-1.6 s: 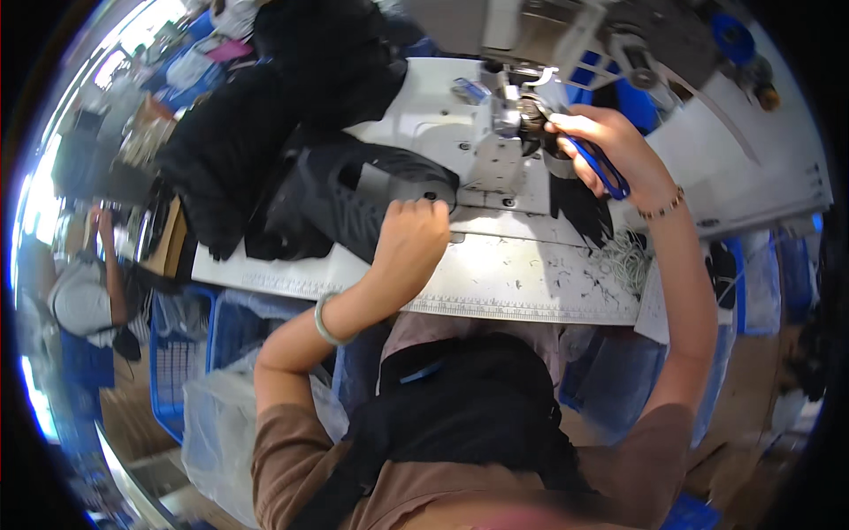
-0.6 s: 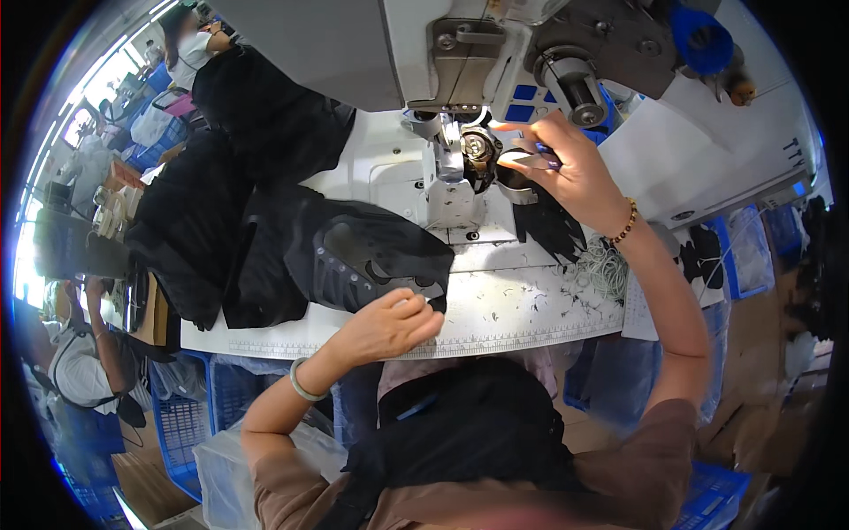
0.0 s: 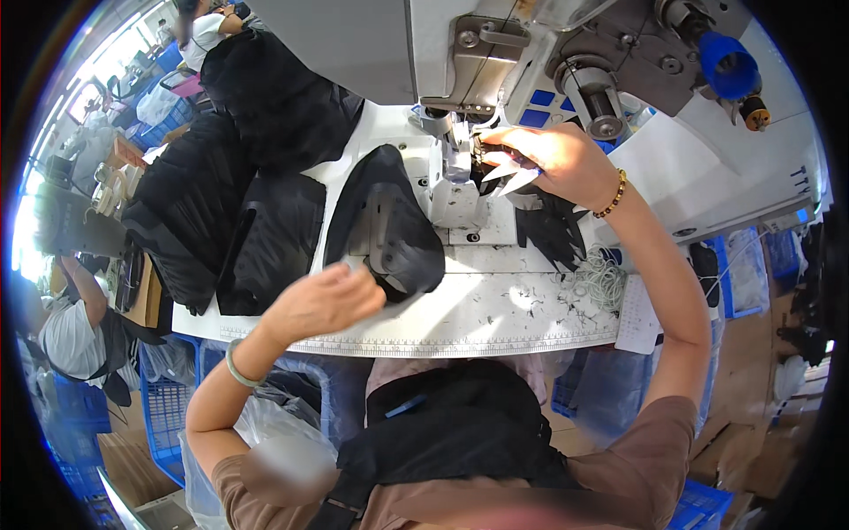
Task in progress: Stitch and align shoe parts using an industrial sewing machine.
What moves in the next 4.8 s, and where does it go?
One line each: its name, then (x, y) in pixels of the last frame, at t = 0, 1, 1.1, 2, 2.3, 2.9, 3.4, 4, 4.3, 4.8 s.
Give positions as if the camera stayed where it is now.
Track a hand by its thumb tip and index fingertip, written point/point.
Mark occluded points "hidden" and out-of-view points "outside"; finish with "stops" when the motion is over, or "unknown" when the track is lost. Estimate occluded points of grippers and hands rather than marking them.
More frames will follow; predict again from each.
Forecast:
blue thread snips: (519, 167) (521, 287) (498, 329) (498, 306) (729, 279) (755, 214) (760, 183) (721, 171) (764, 274) (745, 78)
black shoe upper: (385, 225) (374, 200) stops
black webbing strip: hidden (372, 307) (373, 301) (372, 281) (390, 303) (513, 438) hidden hidden hidden hidden
gold bobbin: (756, 117) (756, 117) (756, 117) (756, 117) (756, 117) hidden hidden (719, 210) (714, 210) (682, 138)
silver bobbin: hidden hidden (492, 293) (493, 286) (743, 228) (743, 170) (740, 126) (718, 111) (763, 119) (763, 119)
small metal bobbin case: (480, 143) (493, 283) (493, 293) (492, 287) (524, 297) stops
left hand: (354, 296)/(371, 292) (365, 313)/(359, 307) (363, 305)/(357, 300) (359, 291)/(358, 285) (573, 226)/(606, 203) (722, 258)/(752, 236) (713, 244)/(721, 210) (704, 219)/(709, 193) (691, 193)/(707, 184) (640, 97)/(680, 127)
right hand: (502, 160)/(488, 141) (533, 252)/(520, 239) (508, 305)/(501, 294) (502, 295)/(494, 280) (706, 221)/(747, 221) (738, 173)/(729, 134) (743, 137)/(724, 103) (704, 116)/(725, 107) (735, 202)/(768, 214) (761, 88)/(769, 74)

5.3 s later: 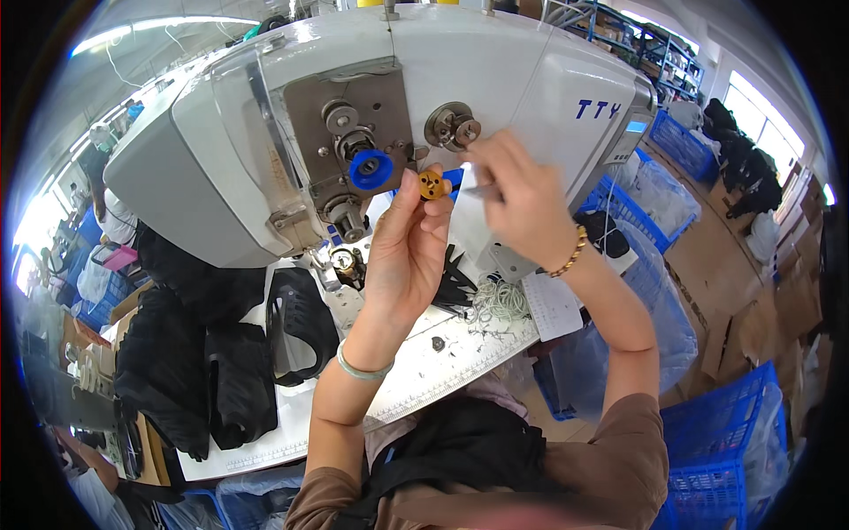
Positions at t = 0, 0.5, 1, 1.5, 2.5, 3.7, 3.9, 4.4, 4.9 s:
blue thread snips: (488, 192) (535, 101) (482, 185) (529, 149) (519, 165) hidden hidden (636, 31) outside
gold bobbin: (431, 184) (449, 176) (452, 171) (477, 161) (456, 166) (423, 179) (432, 187) (453, 191) (495, 171)
left hand: (393, 175)/(431, 166) (411, 172)/(435, 167) (412, 170)/(436, 161) (446, 160)/(469, 160) (421, 162)/(444, 162) (387, 173)/(421, 167) (396, 175)/(432, 170) (416, 176)/(460, 175) (458, 152)/(503, 152)
right hand: (484, 178)/(472, 155) (490, 123)/(502, 137) (476, 160)/(478, 165) (538, 120)/(535, 124) (493, 145)/(498, 144) (466, 147)/(462, 144) (496, 152)/(494, 143) (606, 17)/outside outside

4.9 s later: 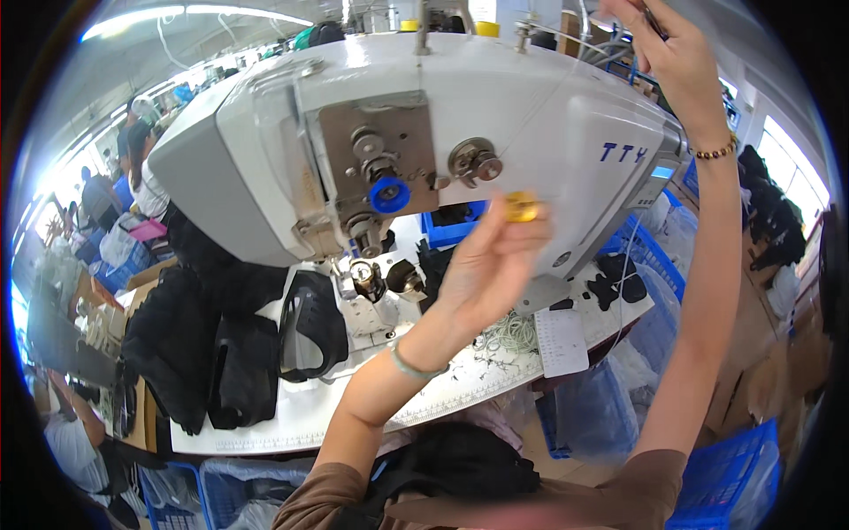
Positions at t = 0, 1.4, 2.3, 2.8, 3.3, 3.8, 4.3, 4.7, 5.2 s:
blue thread snips: (653, 20) (494, 363) (472, 365) (414, 384) (436, 363) (438, 371) (444, 369) (433, 368) (436, 345)
gold bobbin: (521, 208) hidden (451, 359) (390, 389) (404, 371) (402, 370) (403, 376) (405, 384) (387, 352)
small metal bobbin case: (455, 367) (455, 367) (411, 375) (385, 379) (406, 367) (405, 365) (407, 373) (410, 382) (387, 350)
left hand: (489, 186)/(531, 191) (471, 320)/(463, 256) (407, 380)/(416, 371) (379, 376)/(377, 367) (407, 381)/(398, 358) (396, 372)/(398, 357) (401, 377)/(399, 365) (407, 390)/(407, 378) (364, 344)/(395, 338)
right hand: (616, 2)/(610, 9) (492, 333)/(460, 315) (454, 366)/(453, 356) (400, 398)/(400, 394) (411, 370)/(420, 381) (417, 371)/(417, 385) (424, 375)/(427, 376) (420, 372)/(420, 368) (407, 354)/(403, 324)

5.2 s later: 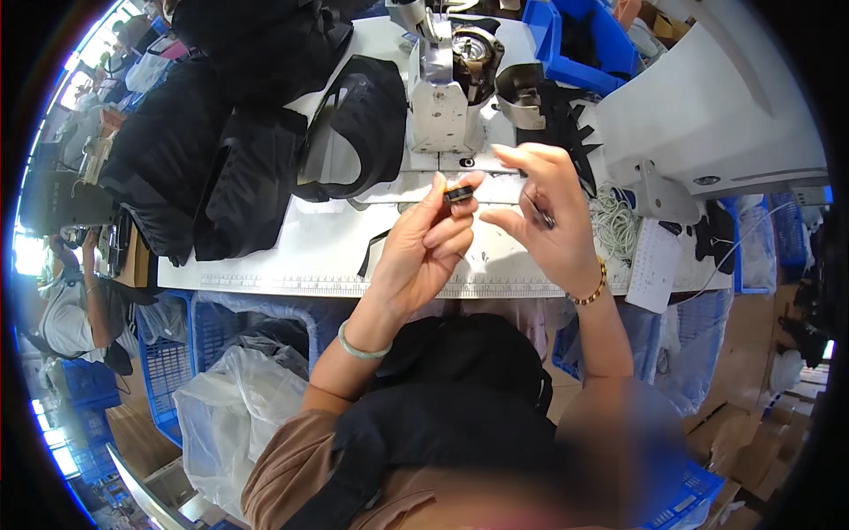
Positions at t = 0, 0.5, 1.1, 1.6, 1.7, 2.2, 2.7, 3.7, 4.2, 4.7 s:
blue thread snips: (540, 212) (570, 87) (534, 69) (521, 88) (537, 85) (531, 59) (495, 117) hidden hidden (479, 26)
gold bobbin: (459, 195) (509, 64) hidden hidden hidden (467, 61) (468, 56) (468, 56) hidden hidden
small metal bobbin case: (459, 192) (509, 63) hidden hidden hidden (470, 64) (468, 59) (468, 59) hidden hidden
curved metal hook cover: (521, 95) (521, 95) (521, 95) (521, 95) (521, 95) (521, 95) (520, 87) (516, 71) (465, 67) (472, 75)
left hand: (427, 174)/(476, 178) (485, 116)/(474, 96) (422, 108)/(438, 75) (456, 97)/(451, 94) (465, 96)/(452, 91) (438, 77)/(454, 89) (432, 89)/(446, 100) (426, 37)/(434, 22) (404, 31)/(418, 13) (393, 15)/(404, 14)
right hand: (490, 208)/(501, 161) (529, 82)/(524, 57) (490, 65)/(487, 43) (503, 80)/(480, 56) (505, 78)/(485, 58) (490, 71)/(484, 56) (468, 92)/(465, 80) (502, 36)/(503, 56) (495, 53)/(506, 43) (496, 47)/(493, 20)

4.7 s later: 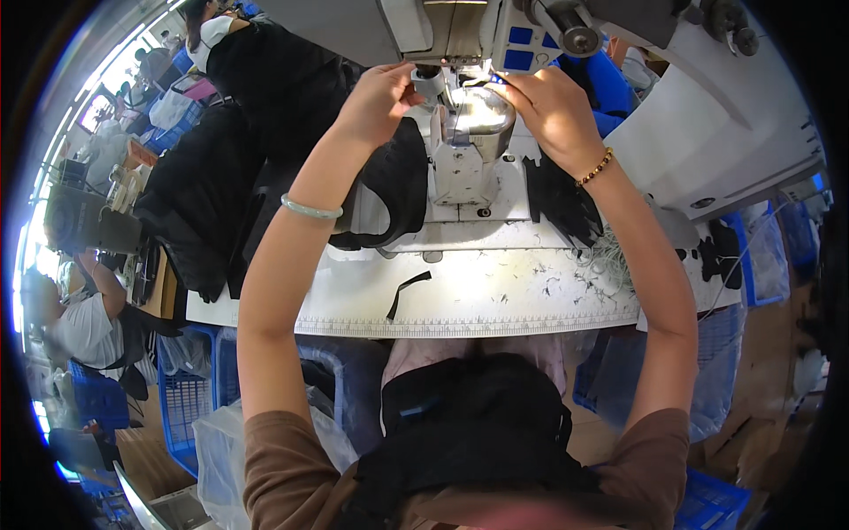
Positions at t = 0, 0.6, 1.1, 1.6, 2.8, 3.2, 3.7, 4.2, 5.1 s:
blue thread snips: (488, 79) (549, 267) (575, 266) stops
black webbing strip: (403, 288) (403, 288) (453, 290) (455, 275) (465, 260) (469, 262) (472, 268) (464, 261) (468, 256)
left hand: (413, 69)/(422, 68) (402, 300)/(387, 281) (428, 288)/(439, 272) (452, 284)/(440, 248) (441, 267)/(432, 238) (453, 273)/(458, 273) (454, 277)/(459, 275) (450, 268)/(453, 270) (461, 278)/(455, 274)
right hand: (504, 97)/(499, 72) (553, 278)/(558, 255) (471, 276)/(461, 277) (466, 284)/(465, 273) (485, 265)/(483, 259) (486, 277)/(490, 237) (483, 285)/(478, 254) (480, 278)/(472, 250) (472, 266)/(471, 250)

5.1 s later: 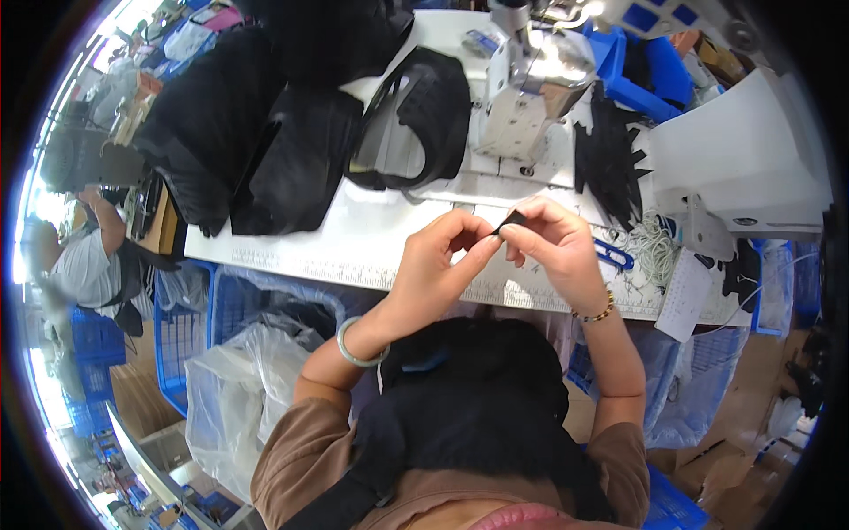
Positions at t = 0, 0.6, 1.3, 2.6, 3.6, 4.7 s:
black shoe upper: (411, 119) (419, 86) (497, 95) (489, 78) stops
black webbing strip: (508, 223) (475, 229) (523, 136) (515, 147) (524, 149) (516, 74)
left hand: (495, 245)/(489, 239) (431, 90)/(429, 99) (504, 33)/(495, 51) (449, 121)/(434, 142) (501, 160)/(497, 151) (489, 53)/(489, 74)
right hand: (511, 234)/(511, 216) (490, 237)/(480, 220) (525, 148)/(525, 134) (521, 155)/(525, 144) (548, 158)/(545, 151) (546, 104)/(558, 115)

